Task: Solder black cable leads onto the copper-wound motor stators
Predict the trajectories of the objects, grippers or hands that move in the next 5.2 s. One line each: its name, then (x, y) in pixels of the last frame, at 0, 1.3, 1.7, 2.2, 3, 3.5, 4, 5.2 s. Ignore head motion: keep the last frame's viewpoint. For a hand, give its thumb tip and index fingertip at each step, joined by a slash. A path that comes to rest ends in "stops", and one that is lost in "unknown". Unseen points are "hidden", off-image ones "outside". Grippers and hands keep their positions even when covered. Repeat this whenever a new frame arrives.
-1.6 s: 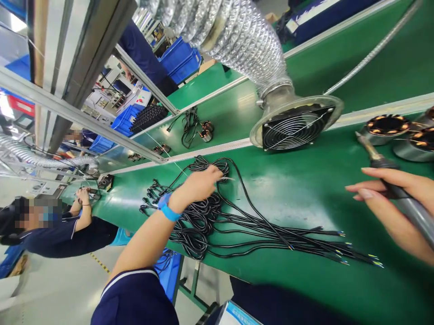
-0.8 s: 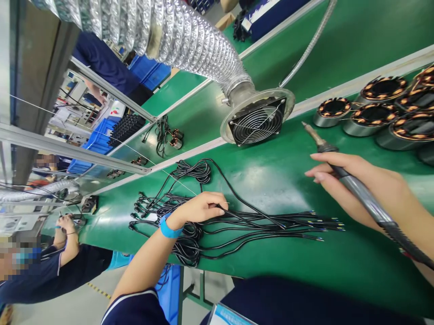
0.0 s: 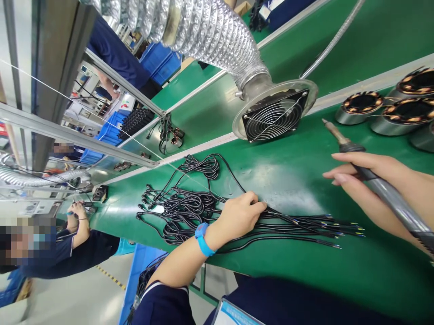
soldering iron: (376, 182) (392, 187) outside (355, 109) (338, 188) (334, 194) (351, 178) (421, 191)
copper-wound motor stator: (359, 107) (359, 107) (359, 107) (349, 111) (317, 190) (312, 192) (324, 183) (320, 178)
thin silver solder wire: (173, 166) (178, 164) (182, 155) (177, 151) (176, 156) (180, 150) (182, 152) (192, 145)
left hand: (257, 208)/(261, 208) (257, 229)/(262, 234) (274, 223)/(273, 218) (288, 189)/(290, 201) (293, 187)/(292, 196) (290, 176)/(284, 184) (305, 201)/(296, 201) (303, 207)/(291, 204)
right hand: (339, 174)/(330, 156) (351, 172)/(339, 155) outside/(427, 125) (348, 112)/(338, 114) (312, 196)/(309, 180) (308, 199)/(301, 181) (313, 188)/(318, 170) (358, 185)/(355, 159)

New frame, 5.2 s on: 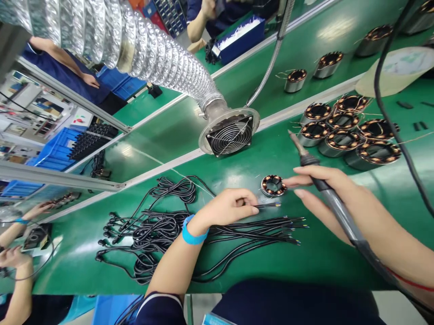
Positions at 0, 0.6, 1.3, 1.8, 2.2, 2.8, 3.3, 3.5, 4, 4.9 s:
soldering iron: (325, 190) (301, 188) (290, 188) (317, 190) (317, 199) (313, 200) (304, 192) (294, 190) (273, 186) (276, 182)
copper-wound motor stator: (273, 187) (273, 187) (266, 185) (271, 185) (271, 185) (271, 185) (271, 185) (269, 186) (262, 187) (267, 188)
thin silver solder wire: (159, 165) (142, 177) (150, 176) (150, 182) (157, 180) (159, 182) (158, 180) (155, 180) (150, 178) (155, 177)
left hand: (263, 213)/(255, 211) (258, 201)/(256, 208) (263, 191)/(259, 209) (252, 182)/(251, 186) (252, 182)/(251, 186) (253, 180)/(251, 185) (253, 180)/(251, 185) (253, 180)/(251, 184) (249, 183)/(247, 183) (251, 185)/(249, 187)
right hand: (293, 189)/(288, 170) (270, 192)/(274, 172) (264, 192)/(265, 175) (285, 183)/(279, 168) (295, 195)/(293, 191) (291, 194)/(290, 190) (281, 187)/(273, 167) (270, 185)/(260, 168) (261, 184)/(251, 170) (263, 180)/(256, 163)

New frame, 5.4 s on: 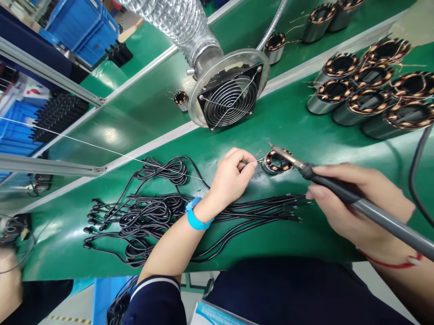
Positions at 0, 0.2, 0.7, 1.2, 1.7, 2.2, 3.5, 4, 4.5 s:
soldering iron: (346, 194) (341, 200) (336, 199) (340, 199) (307, 169) (323, 162) hidden hidden hidden
thin silver solder wire: (136, 159) (141, 159) (146, 160) (149, 160) (145, 159) (134, 145) (99, 138) stops
left hand: (253, 164)/(254, 166) (253, 164)/(254, 167) (253, 162)/(254, 165) (253, 161)/(254, 164) (253, 160)/(255, 164) (221, 148)/(221, 140) (185, 105)/(173, 90) (182, 103)/(176, 101) (187, 103)/(183, 99)
right hand: (306, 180)/(305, 170) (304, 186)/(300, 184) (301, 187)/(299, 183) (300, 187)/(298, 177) (279, 163)/(270, 140) (294, 157)/(288, 133) unknown

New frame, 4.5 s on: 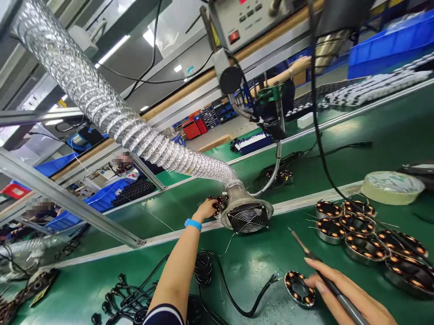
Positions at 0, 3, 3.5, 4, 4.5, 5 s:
soldering iron: hidden hidden hidden (351, 324) (301, 294) (298, 290)
coiled black power cable: (204, 267) (204, 267) (204, 267) (204, 267) (195, 263) (197, 262)
thin silver solder wire: (163, 222) (163, 222) (174, 229) (179, 222) (179, 229) (183, 230)
left hand: (221, 206)/(218, 202) (392, 291)/(385, 276) (222, 221)/(225, 225) (243, 258)/(245, 262) (266, 288)/(270, 291) (273, 289)/(272, 282)

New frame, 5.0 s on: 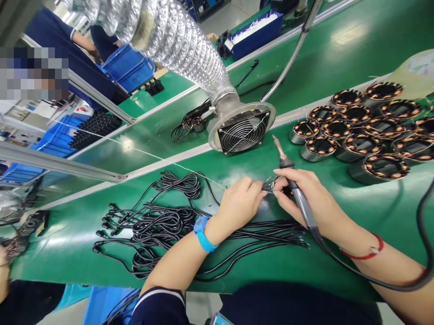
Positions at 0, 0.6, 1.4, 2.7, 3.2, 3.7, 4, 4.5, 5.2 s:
soldering iron: (295, 188) (293, 187) (303, 190) (348, 234) (344, 237) (343, 237) (345, 229) (313, 199) (297, 194)
thin silver solder wire: (163, 158) (177, 154) (170, 166) (174, 175) (181, 177) (182, 178) (182, 177) (179, 176) (167, 183)
left hand: (262, 191)/(259, 187) (265, 192)/(263, 178) (262, 185)/(268, 189) (263, 192)/(268, 192) (264, 190)/(267, 191) (264, 191)/(268, 191) (264, 190)/(268, 191) (263, 190)/(268, 192) (262, 188)/(257, 190)
right hand: (277, 188)/(271, 174) (277, 188)/(269, 174) (289, 186)/(277, 169) (318, 222)/(323, 227) (310, 221)/(316, 227) (311, 222)/(316, 226) (313, 216)/(316, 208) (288, 191)/(278, 174) (279, 193)/(271, 176)

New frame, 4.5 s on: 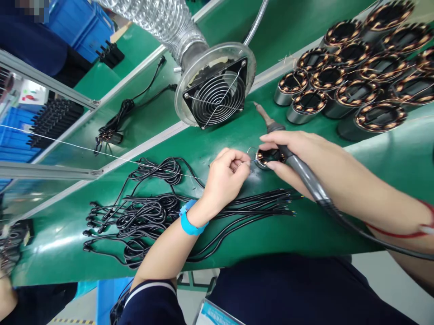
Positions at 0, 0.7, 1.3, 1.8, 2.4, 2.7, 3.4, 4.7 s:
soldering iron: (298, 165) (281, 162) (280, 168) (313, 141) (295, 146) (310, 140) (301, 160) (313, 140)
coiled black power cable: (167, 171) (164, 171) (165, 170) (157, 170) (157, 174) stops
copper-wound motor stator: (270, 157) (266, 161) (264, 167) (220, 149) (194, 141) stops
copper-wound motor stator: (307, 106) (307, 106) (307, 106) (307, 106) (272, 144) (286, 135) (274, 153) (280, 166)
copper-wound motor stator: (292, 87) (292, 87) (292, 87) (292, 87) (281, 115) (279, 113) (292, 128) (261, 145)
thin silver solder wire: (136, 162) (121, 173) (127, 166) (112, 160) (106, 186) (109, 166) (145, 164) (113, 155)
left hand: (245, 164)/(249, 165) (244, 162)/(237, 164) (250, 156)/(247, 168) (195, 134)/(203, 140) (220, 153)/(225, 160) (231, 161)/(234, 165) (225, 166)/(228, 172) (223, 164)/(222, 166)
right hand: (270, 161)/(259, 142) (262, 165)/(252, 146) (260, 161)/(250, 152) (287, 133)/(280, 110) (272, 148)/(267, 138) (288, 137)/(282, 127) (285, 153)/(273, 148) (285, 133)/(274, 127)

